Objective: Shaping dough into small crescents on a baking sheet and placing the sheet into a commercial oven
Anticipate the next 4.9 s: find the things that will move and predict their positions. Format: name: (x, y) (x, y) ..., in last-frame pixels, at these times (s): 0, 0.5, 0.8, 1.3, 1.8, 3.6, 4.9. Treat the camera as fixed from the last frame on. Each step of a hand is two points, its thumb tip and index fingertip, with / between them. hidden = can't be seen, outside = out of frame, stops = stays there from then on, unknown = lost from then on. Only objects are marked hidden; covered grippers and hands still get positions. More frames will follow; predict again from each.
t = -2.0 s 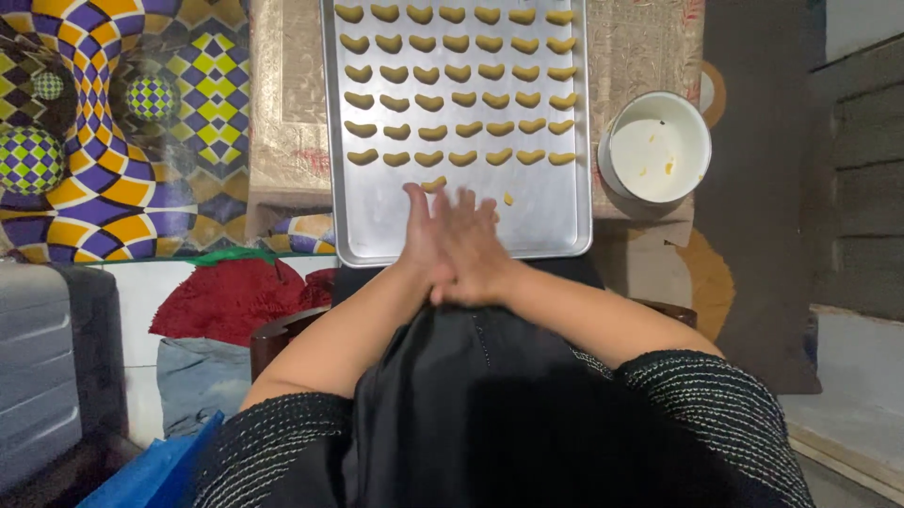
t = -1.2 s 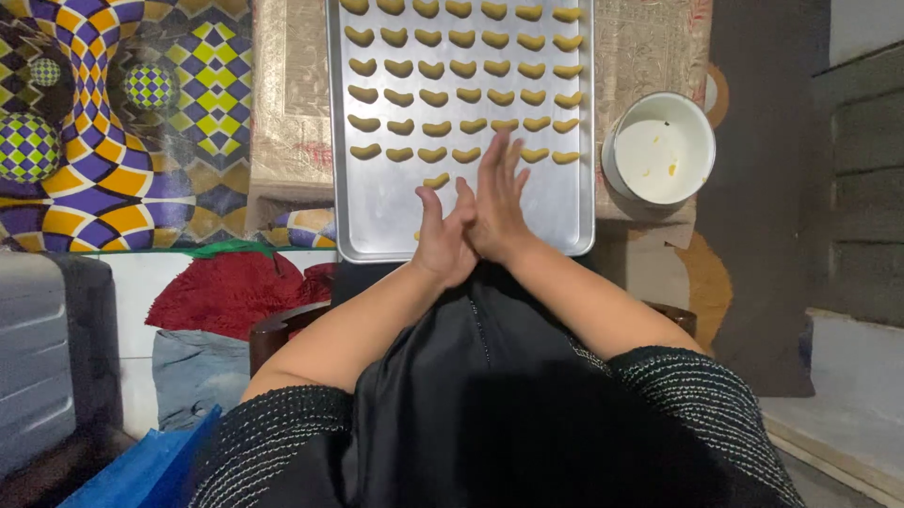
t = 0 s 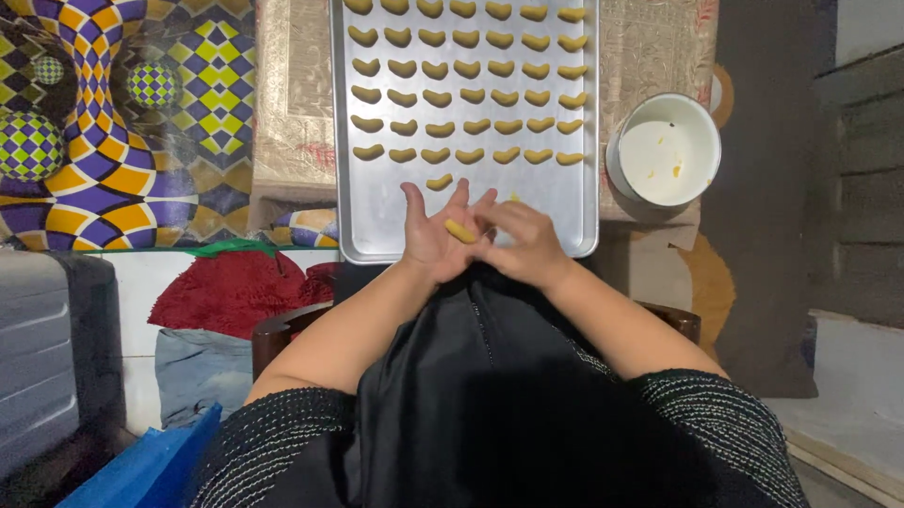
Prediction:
yellow dough crescent: (460, 230) (459, 242) (464, 214) (470, 176) stops
yellow dough crescent: (422, 236) (422, 236) (422, 236) (422, 236) (422, 236) hidden (468, 240)
left hand: (395, 190)/(466, 180) (454, 187)/(449, 180) (453, 189)/(452, 189) (397, 173)/(401, 171) (395, 171)/(401, 166) (410, 194)/(473, 187) (418, 183)/(499, 200)
right hand: (469, 246)/(472, 207) (466, 247)/(458, 239) (480, 225)/(471, 217) (481, 185)/(476, 176) (490, 227)/(500, 209) (445, 249)/(461, 170) (496, 222)/(492, 147)

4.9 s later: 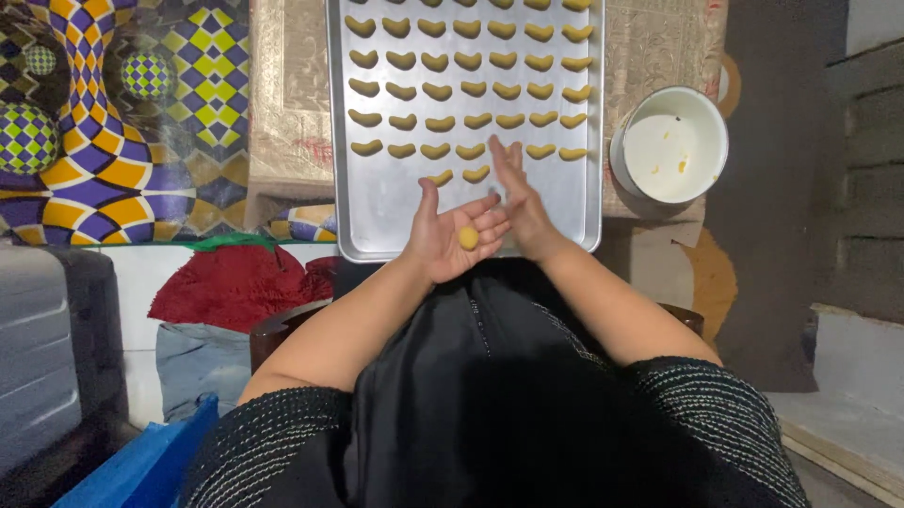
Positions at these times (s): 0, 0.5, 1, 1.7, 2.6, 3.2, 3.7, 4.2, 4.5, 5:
left hand: (416, 178)/(499, 196) (419, 179)/(499, 191) (413, 181)/(491, 189) (452, 185)/(475, 192) (426, 180)/(505, 187) (415, 184)/(478, 172) (413, 180)/(474, 157) (406, 173)/(483, 151) (398, 182)/(479, 180) (456, 182)/(466, 186)
right hand: (497, 219)/(493, 142) (445, 238)/(455, 166) (472, 224)/(476, 204) (457, 236)/(455, 222) (455, 234)/(470, 156) (454, 200)/(481, 146) (443, 222)/(478, 155) (437, 230)/(481, 150) (486, 212)/(486, 170) (471, 241)/(467, 238)

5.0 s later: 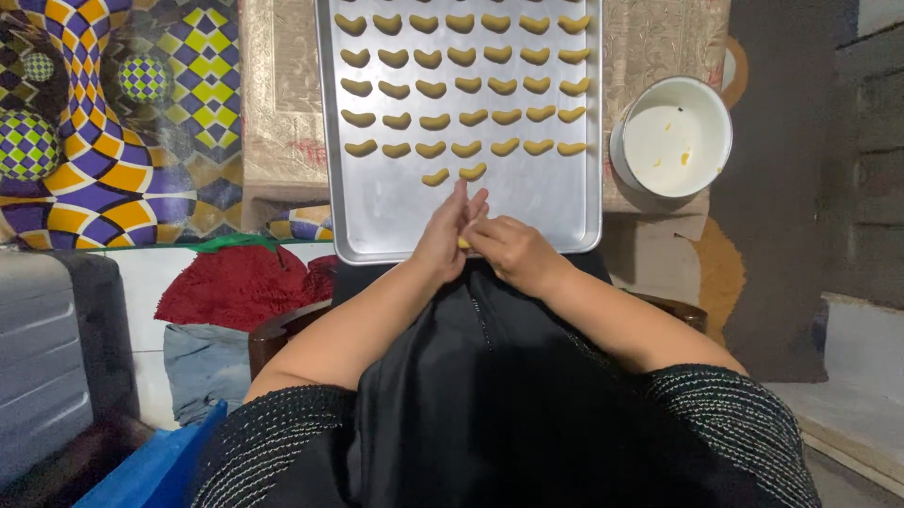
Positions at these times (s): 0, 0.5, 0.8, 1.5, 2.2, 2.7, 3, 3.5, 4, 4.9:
yellow dough crescent: (463, 243) (510, 178) (506, 174) (502, 174) (505, 175) (507, 175) (508, 176) (514, 176) (487, 176) hidden
left hand: (453, 182)/(464, 184) (455, 184)/(467, 202) (456, 194)/(466, 206) (457, 202)/(459, 199) (437, 194)/(433, 177) (427, 196)/(421, 179) (446, 198)/(439, 175) (507, 188)/(508, 171) (482, 172)/(497, 163) (436, 157)/(504, 166)
right hand: (468, 241)/(464, 238) (517, 186)/(509, 180) (518, 174)/(508, 164) (504, 178)/(507, 167) (471, 184)/(470, 176) (492, 179)/(489, 166) (523, 174)/(515, 164) (517, 179)/(519, 177) (516, 216)/(517, 214) (438, 256)/(464, 153)

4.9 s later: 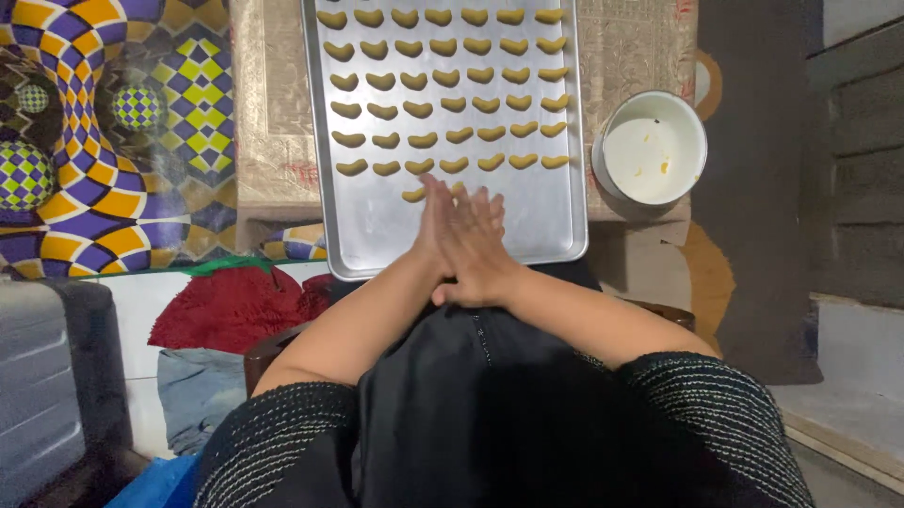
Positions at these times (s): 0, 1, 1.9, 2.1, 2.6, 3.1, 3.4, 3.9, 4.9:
yellow dough crescent: hidden (458, 242) (469, 222) (468, 219) (482, 198) (494, 180) stops
left hand: (424, 172)/(490, 178) (415, 184)/(475, 160) (406, 182)/(477, 176) (404, 177)/(476, 169) (475, 184)/(476, 185) (431, 176)/(432, 179) (424, 176)/(426, 177) (373, 164)/(375, 158) (408, 168)/(469, 174)
right hand: (429, 267)/(451, 167) (431, 231)/(482, 148) (483, 206)/(502, 150) (465, 239)/(475, 210) (472, 241)/(468, 236) (498, 187)/(498, 180) (497, 183)/(493, 177) (482, 229)/(482, 225) (415, 217)/(415, 162)

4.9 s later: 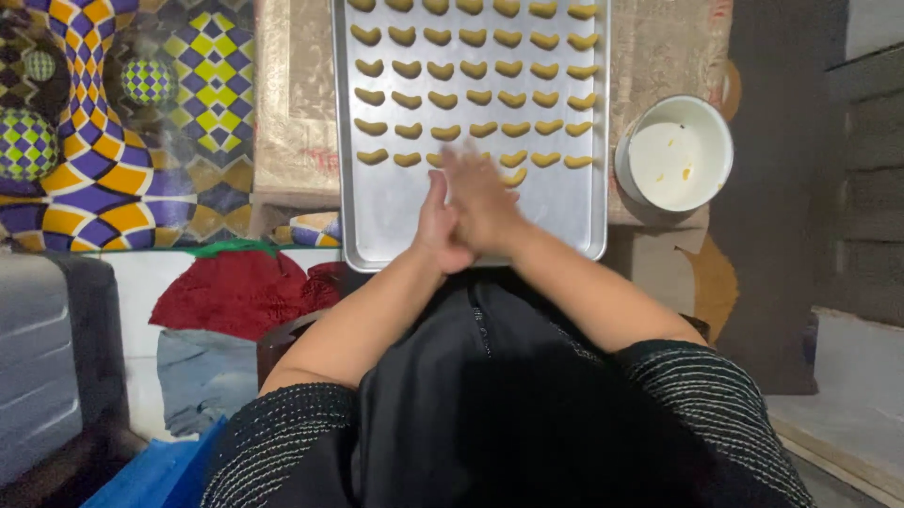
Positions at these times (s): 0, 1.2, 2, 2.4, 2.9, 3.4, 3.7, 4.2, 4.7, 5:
yellow dough crescent: hidden hidden hidden (476, 227) (468, 220) (447, 230) (436, 209) (428, 188) stops
left hand: (429, 163)/(490, 172) (447, 183)/(486, 177) (422, 188)/(491, 165) (429, 185)/(489, 160) (403, 178)/(487, 169) (439, 178)/(440, 170) (410, 178)/(415, 183) (400, 184)/(397, 181) (411, 184)/(402, 179) (413, 189)/(400, 176)
right hand: (435, 213)/(438, 158) (453, 245)/(479, 161) (458, 200)/(501, 141) (464, 197)/(515, 137) (472, 240)/(483, 203) (448, 232)/(447, 228) (444, 214)/(441, 208) (439, 193)/(433, 183) (494, 193)/(491, 183) (511, 188)/(509, 180)

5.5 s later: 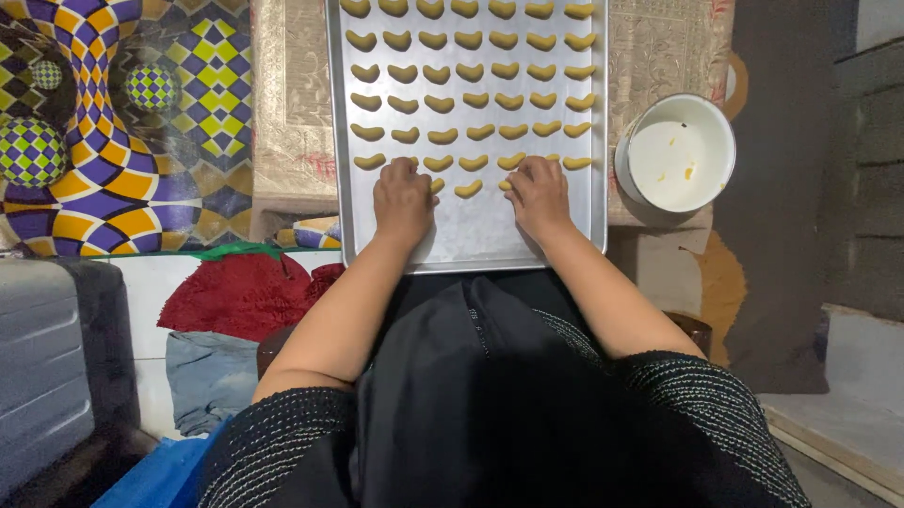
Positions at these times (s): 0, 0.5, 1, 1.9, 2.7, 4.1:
metal baking sheet: (470, 127) (470, 127) (470, 127) (470, 127) (471, 101) (467, 97)
yellow dough crescent: (435, 185) (434, 192) (436, 201) stops
left hand: (433, 201)/(428, 186) (429, 205)/(423, 199) (431, 212)/(426, 205) (383, 213)/(377, 182) (348, 193)/(337, 187) (351, 172)/(339, 172)
right hand: (508, 194)/(511, 183) (487, 212)/(487, 190) (468, 212)/(473, 204) (546, 213)/(545, 203) (592, 186)/(598, 183) (597, 133)/(597, 146)

